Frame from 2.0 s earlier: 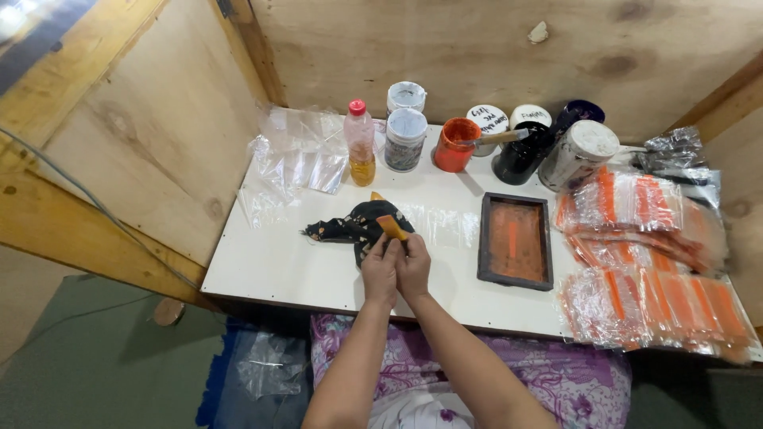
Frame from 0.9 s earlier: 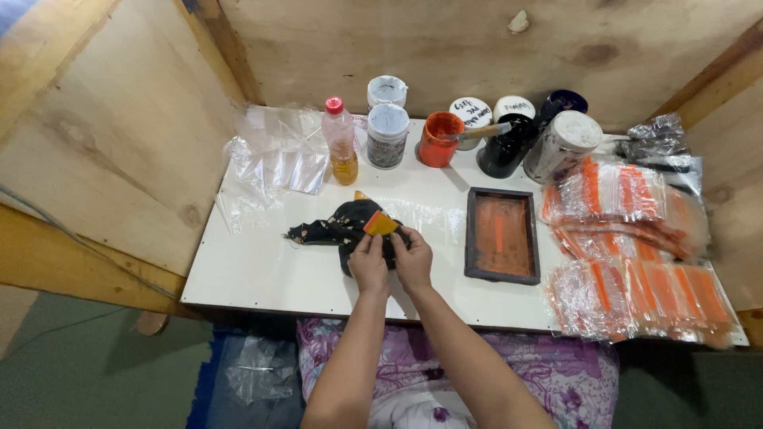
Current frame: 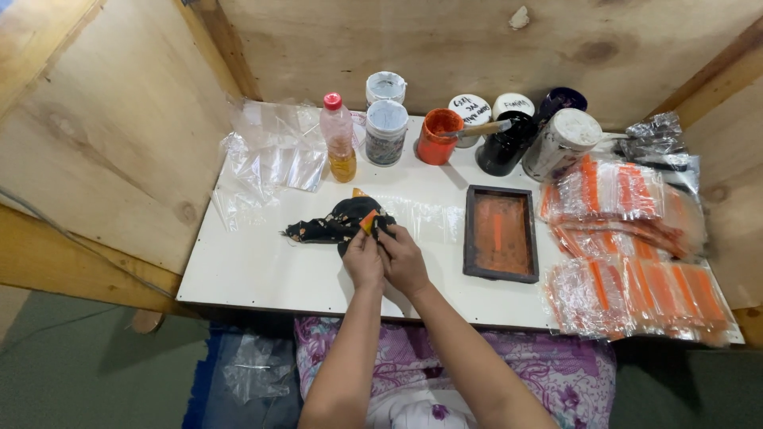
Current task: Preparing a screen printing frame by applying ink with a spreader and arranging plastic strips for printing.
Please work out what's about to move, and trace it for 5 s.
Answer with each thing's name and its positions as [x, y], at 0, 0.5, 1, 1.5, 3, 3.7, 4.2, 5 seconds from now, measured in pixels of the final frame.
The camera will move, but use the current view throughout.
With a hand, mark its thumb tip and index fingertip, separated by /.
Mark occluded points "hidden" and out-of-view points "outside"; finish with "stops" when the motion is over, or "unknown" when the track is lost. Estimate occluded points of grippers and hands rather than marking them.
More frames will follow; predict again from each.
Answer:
left hand: [375, 231]/[368, 223] [375, 222]/[370, 214] [371, 225]/[365, 215] [366, 230]/[359, 218] [374, 225]/[387, 214] [366, 228]/[378, 220] [363, 226]/[373, 217] [355, 227]/[376, 221]
right hand: [377, 242]/[374, 230] [382, 237]/[372, 224] [383, 239]/[373, 224] [404, 237]/[403, 212] [391, 240]/[388, 221] [393, 237]/[388, 215] [379, 241]/[372, 225] [376, 248]/[366, 235]

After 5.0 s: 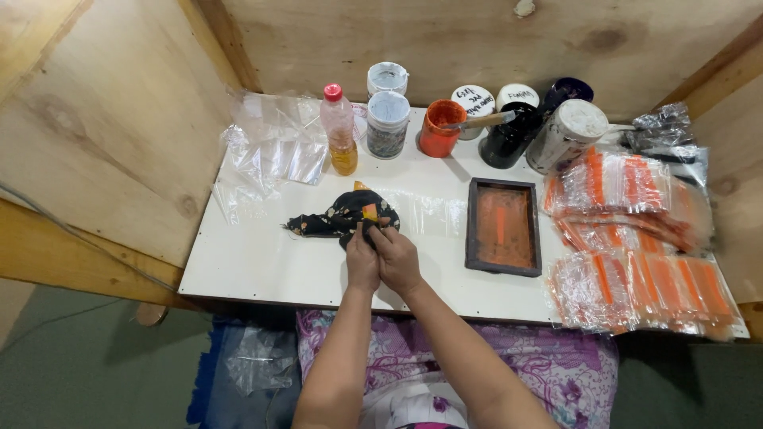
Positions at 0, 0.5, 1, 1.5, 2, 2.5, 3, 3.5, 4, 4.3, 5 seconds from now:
yellow squeegee with orange edge: [371, 214] [371, 213] [364, 213] [358, 217] [368, 213] [381, 217] [417, 217] [460, 216] [534, 229] [527, 243] [510, 261]
black floral cloth: [345, 217] [345, 217] [343, 217] [340, 218] [344, 220] [347, 219] [357, 222] [313, 223] [282, 222] stops
left hand: [354, 221]/[376, 216] [351, 223]/[373, 216] [348, 221]/[371, 212] [345, 222]/[369, 211] [354, 222]/[375, 213] [370, 223]/[388, 218] [399, 236]/[398, 223] [272, 229]/[258, 231] [400, 233]/[381, 215] [476, 257]/[467, 241] [461, 248]/[456, 231]
right hand: [376, 242]/[366, 229] [375, 244]/[365, 229] [374, 239]/[369, 218] [376, 242]/[371, 220] [392, 229]/[384, 222] [404, 229]/[405, 228] [426, 221]/[418, 224] [474, 221]/[472, 223] [538, 233]/[550, 226] [531, 251]/[534, 244] [493, 277]/[498, 261]

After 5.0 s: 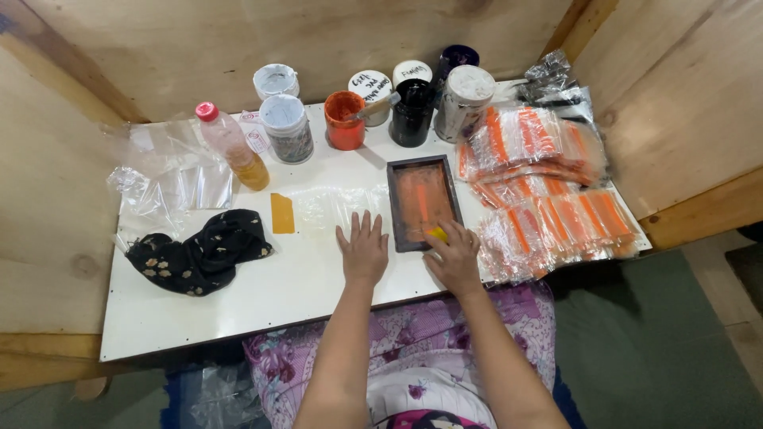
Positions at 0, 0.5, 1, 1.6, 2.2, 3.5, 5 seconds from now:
yellow squeegee with orange edge: [438, 235] hidden hidden hidden hidden hidden [404, 238]
dark screen printing frame: [424, 203] [424, 203] [430, 202] [430, 199] [443, 171] [394, 201] [392, 202]
right hand: [426, 254]/[426, 237] [425, 250]/[420, 241] [428, 246]/[425, 239] [432, 243]/[428, 236] [459, 216]/[456, 203] [391, 245]/[383, 237] [435, 229]/[439, 218]

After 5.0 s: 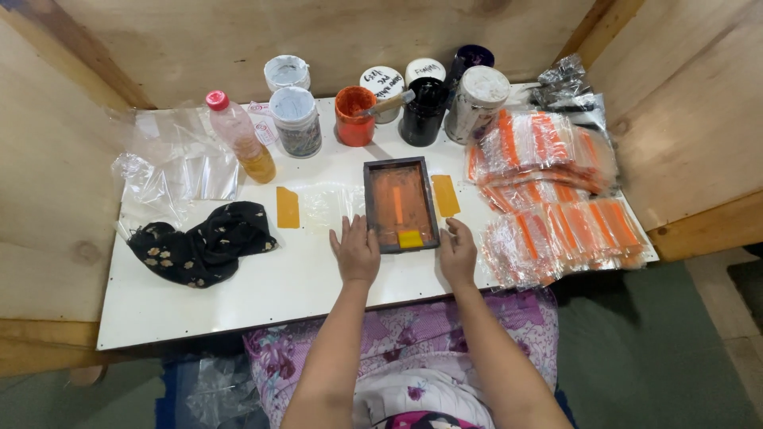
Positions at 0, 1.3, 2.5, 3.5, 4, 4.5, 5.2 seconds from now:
ink spatula with wooden handle: [384, 106] [384, 106] [384, 106] [384, 106] [373, 107] [380, 104] [401, 138]
left hand: [371, 231]/[365, 220] [375, 234]/[370, 216] [401, 240]/[370, 216] [375, 235]/[370, 217] stops
right hand: [443, 233]/[447, 222] [435, 228]/[437, 227] [424, 184]/[435, 167] [417, 150]/[423, 132] [373, 98]/[380, 91] [397, 95]/[401, 95] [436, 161]/[448, 164]

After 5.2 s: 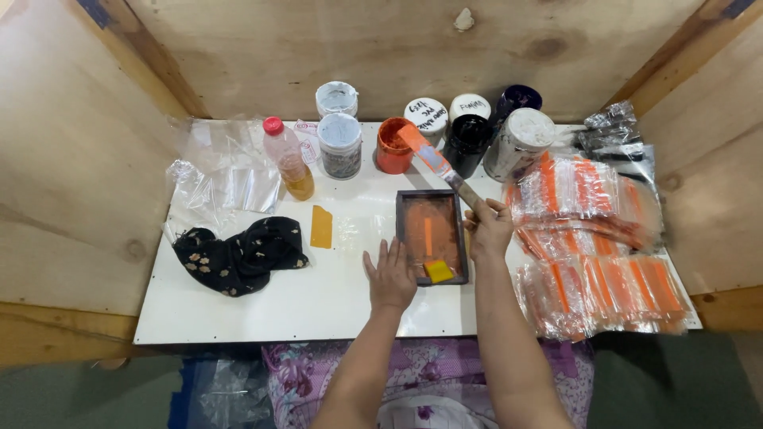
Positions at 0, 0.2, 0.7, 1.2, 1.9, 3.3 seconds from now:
ink spatula with wooden handle: [444, 169] [435, 170] [434, 170] [459, 191] [470, 247] [473, 240]
right hand: [478, 199]/[490, 202] [460, 214]/[472, 205] [455, 218]/[460, 209] [475, 245]/[487, 236] [496, 288]/[512, 279] [506, 281]/[515, 271]

